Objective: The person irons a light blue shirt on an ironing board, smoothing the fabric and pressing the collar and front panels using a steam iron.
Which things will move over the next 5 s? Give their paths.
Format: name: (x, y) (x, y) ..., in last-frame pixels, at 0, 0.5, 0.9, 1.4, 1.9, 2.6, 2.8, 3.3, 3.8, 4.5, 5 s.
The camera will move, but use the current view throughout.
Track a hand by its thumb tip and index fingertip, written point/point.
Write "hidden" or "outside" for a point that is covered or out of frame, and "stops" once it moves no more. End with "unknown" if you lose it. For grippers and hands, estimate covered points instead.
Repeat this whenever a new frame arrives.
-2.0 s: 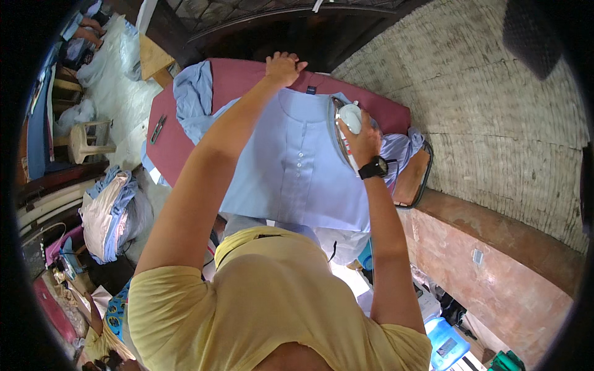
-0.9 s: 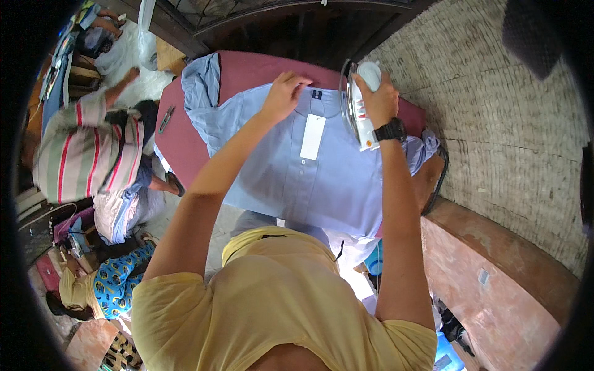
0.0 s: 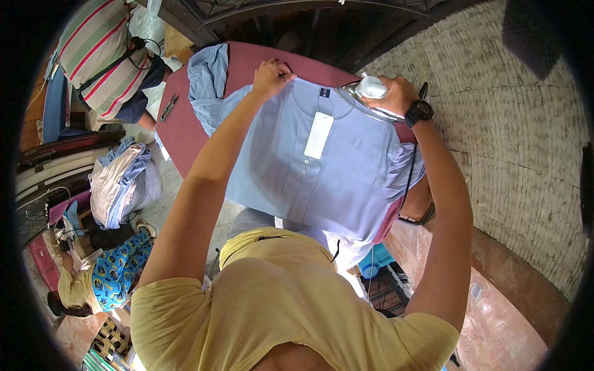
white steam iron: (377, 96) (372, 85) (374, 93) (372, 94) (372, 94) (348, 84) (340, 82) (333, 77) (302, 80) (299, 74) (283, 133)
light blue shirt: (307, 161) (307, 162) (307, 163) (306, 163) (308, 164) (309, 163) (310, 163) (309, 161) (302, 158) (305, 160) (299, 186)
left hand: (295, 77)/(287, 76) (317, 83)/(316, 78) (311, 85)/(311, 78) (289, 79)/(283, 76) (288, 77)/(281, 76) (288, 77)/(288, 70) (288, 76)/(288, 69) (286, 79)/(284, 70) (247, 80)/(243, 79) (249, 88)/(241, 87) (263, 86)/(259, 84)
right hand: (364, 101)/(374, 82) (365, 86)/(377, 69) (364, 97)/(376, 77) (361, 99)/(372, 79) (360, 99)/(368, 77) (336, 88)/(349, 69) (328, 84)/(340, 65) (321, 79)/(333, 61) (292, 90)/(298, 66) (286, 83)/(295, 61) (275, 100)/(293, 114)

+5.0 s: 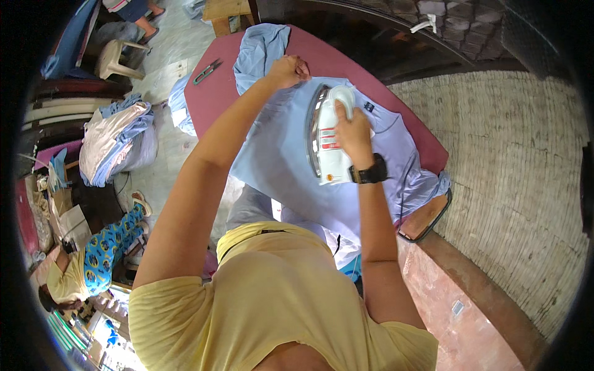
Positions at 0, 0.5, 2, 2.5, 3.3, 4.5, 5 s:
white steam iron: (329, 133) (309, 118) (314, 100) (313, 101) (335, 93) (323, 129) (386, 247)
light blue shirt: (320, 185) (338, 166) (336, 163) (333, 163) (326, 158) (326, 165) (334, 160)
left hand: (308, 79)/(304, 76) (308, 77)/(311, 74) (302, 78)/(300, 73) (301, 67)/(302, 65) (304, 78)/(301, 72) (296, 69)/(302, 63) (309, 81)/(320, 68)
right hand: (334, 101)/(341, 117) (315, 95)/(327, 113) (320, 73)/(334, 91) (317, 74)/(326, 91) (342, 59)/(349, 80) (339, 96)/(339, 119) (402, 226)/(397, 236)

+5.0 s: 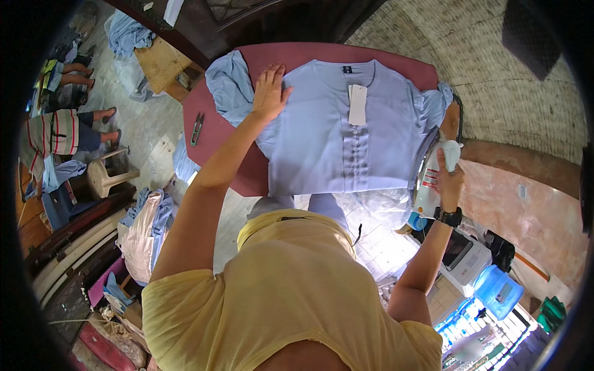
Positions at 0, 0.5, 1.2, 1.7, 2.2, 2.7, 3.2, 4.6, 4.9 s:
white steam iron: (435, 174) (320, 114) (369, 168) (382, 125) (392, 119) (396, 140) stops
light blue shirt: (349, 130) (350, 127) (339, 128) stops
left hand: (285, 81)/(286, 65) (260, 77)/(263, 67) (297, 104)/(302, 89) (352, 102)/(342, 80) (329, 65)/(324, 66) (361, 85)/(364, 73) (388, 88)/(389, 69) (379, 63)/(381, 62) (373, 64)/(375, 62)
right hand: (437, 149)/(438, 160) (308, 90)/(319, 96) (362, 154)/(369, 156) (378, 109)/(387, 116) (386, 100)/(396, 112) (394, 120)/(398, 128) (394, 127)/(401, 135) stops

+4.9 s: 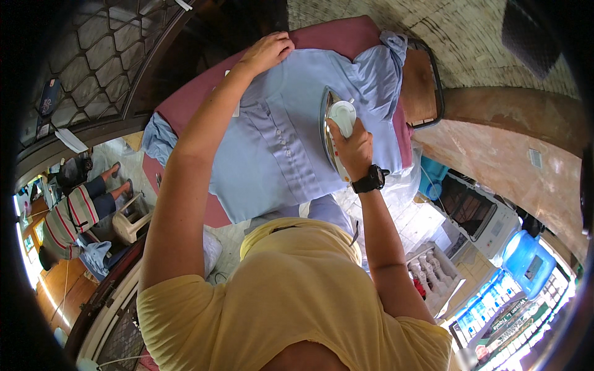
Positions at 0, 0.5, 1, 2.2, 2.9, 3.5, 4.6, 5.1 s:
white steam iron: (340, 134) (340, 132) (319, 92) (302, 179) (229, 211) (235, 228) (249, 220) (303, 181)
light blue shirt: (282, 137) (281, 136) (287, 143) (287, 143) (272, 152) (258, 173) (273, 144) (287, 134)
left hand: (289, 50)/(291, 47) (291, 51)/(300, 46) (275, 81)/(277, 68) (220, 182)/(212, 168) (240, 210)/(237, 208) (209, 221)/(205, 219) (205, 170)/(199, 171) (261, 177)/(251, 162)
right hand: (327, 124)/(348, 119) (327, 123)/(346, 119) (299, 79)/(323, 82) (290, 193)/(304, 168) (218, 226)/(226, 200) (232, 246)/(237, 221) (234, 225)/(252, 211) (293, 174)/(313, 173)

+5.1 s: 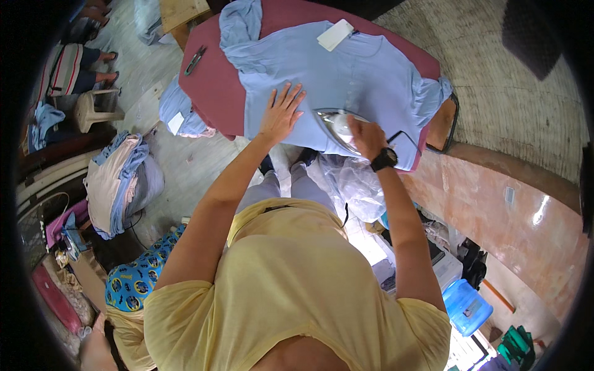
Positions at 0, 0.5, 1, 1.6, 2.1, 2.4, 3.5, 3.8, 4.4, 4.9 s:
white steam iron: (345, 131) (390, 138) (392, 118) (432, 145) (424, 157) (409, 162) (341, 144) (380, 153) (400, 91) (455, 140)
left hand: (301, 111)/(304, 92) (316, 108)/(318, 89) (332, 117)/(337, 98) unknown
right hand: (349, 117)/(352, 131) (385, 123)/(387, 128) (374, 102)/(378, 104) (406, 139)/(411, 131) (402, 161)/(410, 149) (391, 175)/(401, 158) (329, 158)/(341, 143) (362, 148)/(376, 145) (381, 77)/(392, 87) (448, 121)/(448, 132)

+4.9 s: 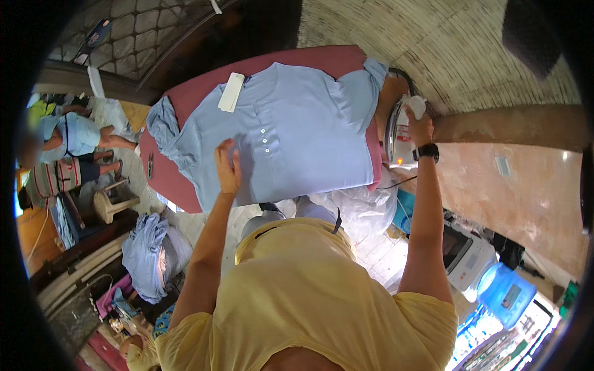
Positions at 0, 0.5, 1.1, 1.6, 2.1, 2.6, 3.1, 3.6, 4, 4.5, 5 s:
white steam iron: (404, 132) (397, 111) (389, 109) stops
light blue shirt: (271, 137) (269, 140) (276, 141) (284, 149) (233, 221) (224, 151) (233, 149) (228, 145) (224, 148) (232, 157) (242, 151)
left hand: (236, 153)/(233, 143) (201, 113)/(195, 104) (210, 106)/(206, 104) (178, 162)/(170, 158) (123, 301)/(121, 303) (132, 151)/(125, 151) (217, 119)/(210, 112) (177, 94)/(177, 88) (279, 161)/(287, 153) (247, 98)/(246, 89) (263, 75)/(258, 66)
right hand: (401, 107)/(412, 117) (398, 90)/(414, 98) (372, 90)/(365, 75) (397, 79)/(403, 76) (379, 81)/(383, 73) (286, 58)/(287, 45) (287, 103)/(297, 103) (279, 100)/(289, 96) (290, 81)/(292, 74) (291, 92)/(289, 81) (269, 103)/(271, 86)

